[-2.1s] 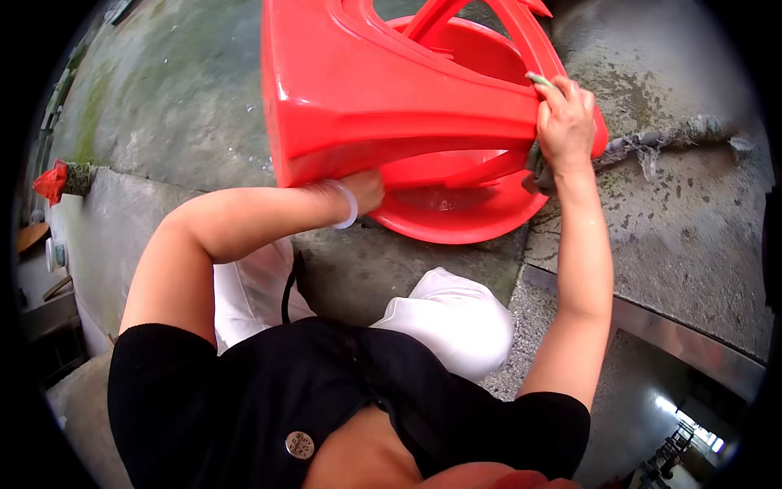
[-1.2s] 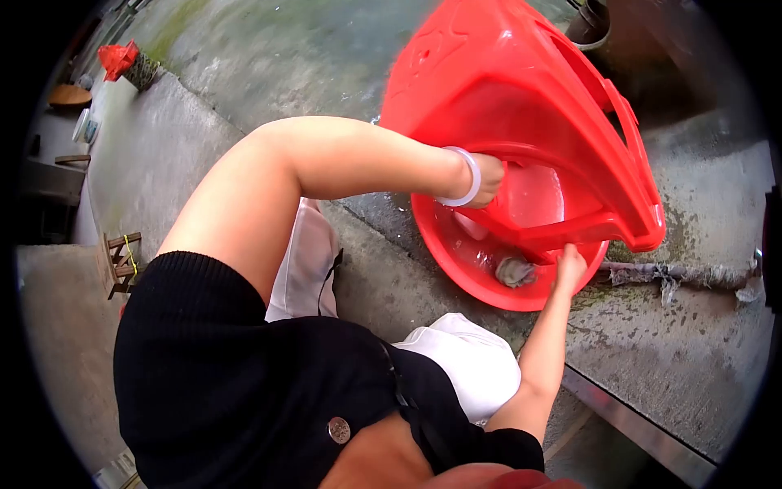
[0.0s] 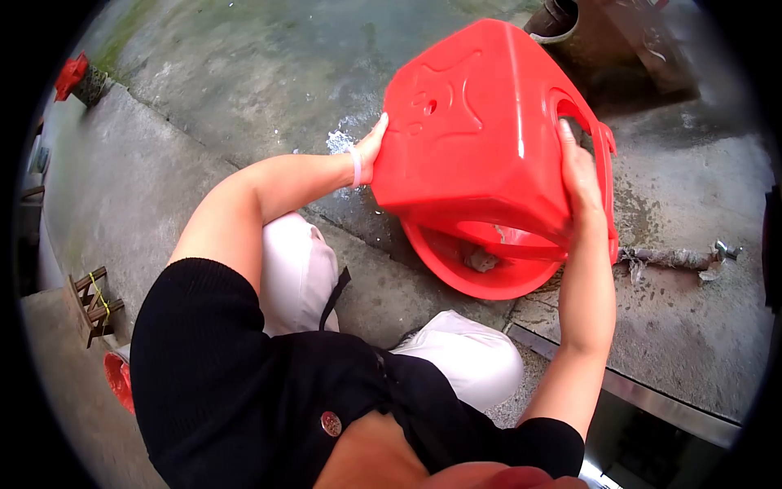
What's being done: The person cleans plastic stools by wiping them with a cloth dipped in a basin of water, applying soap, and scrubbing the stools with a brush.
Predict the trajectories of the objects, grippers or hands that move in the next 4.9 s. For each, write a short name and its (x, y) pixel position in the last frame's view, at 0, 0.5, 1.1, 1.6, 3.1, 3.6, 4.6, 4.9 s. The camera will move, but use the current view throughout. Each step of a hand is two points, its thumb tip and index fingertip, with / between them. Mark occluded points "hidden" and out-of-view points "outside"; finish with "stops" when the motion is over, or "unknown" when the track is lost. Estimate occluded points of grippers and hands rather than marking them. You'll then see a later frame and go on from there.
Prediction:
red plastic stool: (495, 153) (532, 53) outside (295, 43) hidden hidden hidden hidden
left hand: (387, 114)/(416, 133) outside unknown
right hand: (561, 124)/(559, 139) (701, 97)/(673, 74) outside (404, 44)/(390, 49) unknown

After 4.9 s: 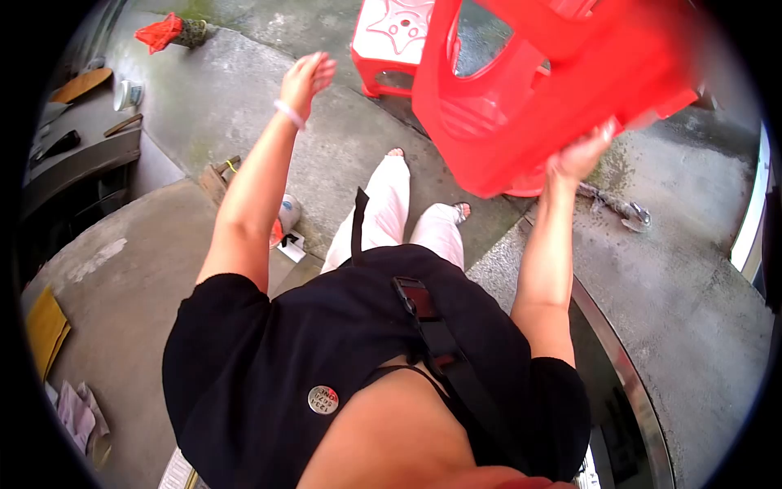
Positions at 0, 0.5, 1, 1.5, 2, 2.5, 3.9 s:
red plastic stool: (544, 86) (579, 151) (571, 133) (561, 131) (554, 119) (582, 147) (522, 149)
grey-green cloth: (509, 167) (509, 167) (509, 167) (509, 167) (509, 167) hidden (513, 148)
left hand: (317, 54)/(326, 56) (451, 64)/(461, 74) (450, 84)/(473, 81) (438, 39)/(467, 45) (518, 165)/(541, 117) (543, 146)/(572, 122) (531, 105)/(535, 107)
right hand: (615, 123)/(596, 93) (653, 222)/(637, 184) (639, 233)/(622, 222) (608, 210)/(597, 192) (594, 164)/(588, 140) (584, 192)/(565, 174) (526, 144)/(531, 142)

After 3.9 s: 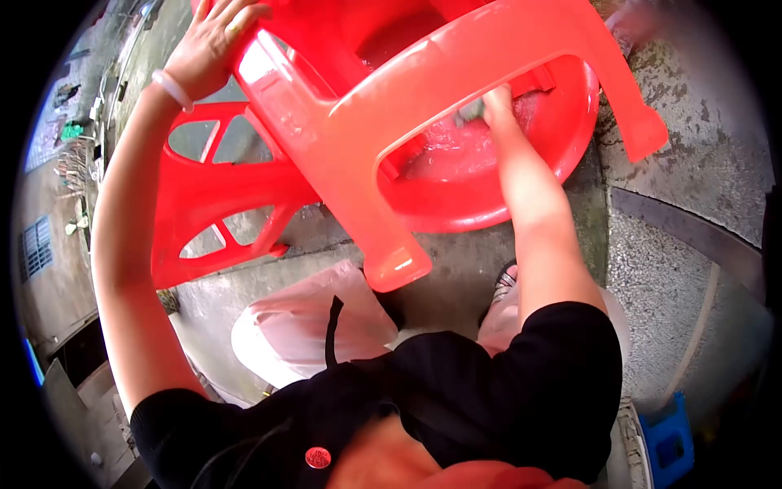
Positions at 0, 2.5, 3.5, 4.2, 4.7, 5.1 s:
red plastic stool: (422, 98) (417, 93) (415, 83) (408, 75) (412, 68) (417, 67)
grey-green cloth: (472, 111) (451, 141) (470, 87) (466, 82) (496, 92) (496, 92)
left hand: (250, 29)/(263, 16) outside (330, 49)/(304, 68) (328, 47)/(300, 68) stops
right hand: (472, 81)/(477, 69) (480, 156)/(482, 137) (465, 94)/(473, 86) (485, 62)/(486, 65) (444, 58)/(447, 46) (447, 63)/(450, 53)

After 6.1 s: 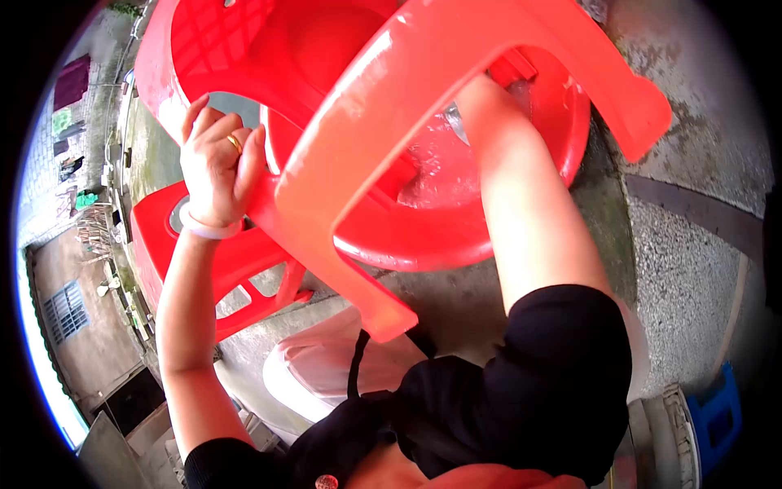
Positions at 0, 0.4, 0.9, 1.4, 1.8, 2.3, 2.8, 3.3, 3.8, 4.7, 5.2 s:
red plastic stool: (360, 110) (350, 159) (349, 173) (348, 180) (330, 186) (320, 210) (341, 132) (314, 119) (335, 114) (298, 89) (293, 78)
grey-green cloth: (455, 120) (470, 131) (322, 105) (421, 161) (370, 164) (395, 166) (425, 173) (385, 222) (449, 189) (339, 97) (282, 55)
left hand: (258, 129)/(245, 155) (266, 127)/(248, 152) (264, 127)/(257, 154) (256, 128)/(246, 160) (256, 136)/(250, 169) (255, 132)/(248, 162) (266, 141)/(254, 145) (246, 149)/(242, 142) (249, 150)/(240, 161) (254, 145)/(241, 155) (256, 146)/(245, 155)
right hand: (415, 44)/(417, 33) (448, 115)/(487, 92) (347, 129)/(336, 110) (422, 195)/(409, 185) (347, 133)/(329, 151) (349, 134)/(356, 113) (376, 119)/(366, 128) (307, 197)/(297, 216) (422, 171)/(416, 151) (351, 139)/(340, 127) (264, 58)/(266, 38)

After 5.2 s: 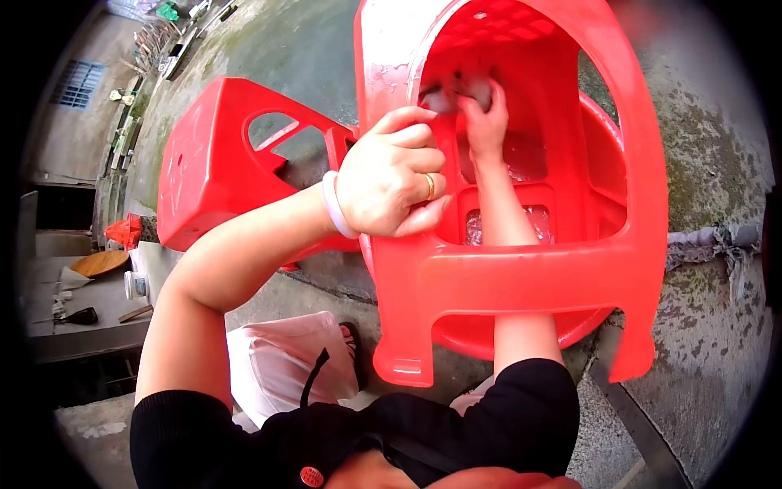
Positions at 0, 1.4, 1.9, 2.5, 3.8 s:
red plastic stool: (513, 189) (482, 217) (507, 206) (483, 211) (423, 174)
grey-green cloth: (462, 94) (501, 276) stops
pink soap bar: hidden hidden hidden (364, 258) (387, 244)
left hand: (439, 198)/(424, 193) (427, 178)/(430, 163) (402, 111)/(356, 85) (421, 155)/(355, 108) (381, 238)/(383, 214)
right hand: (462, 95)/(474, 78) (502, 288)/(510, 280) (521, 320)/(535, 318) (736, 270)/(728, 255) (532, 16)/(637, 84)

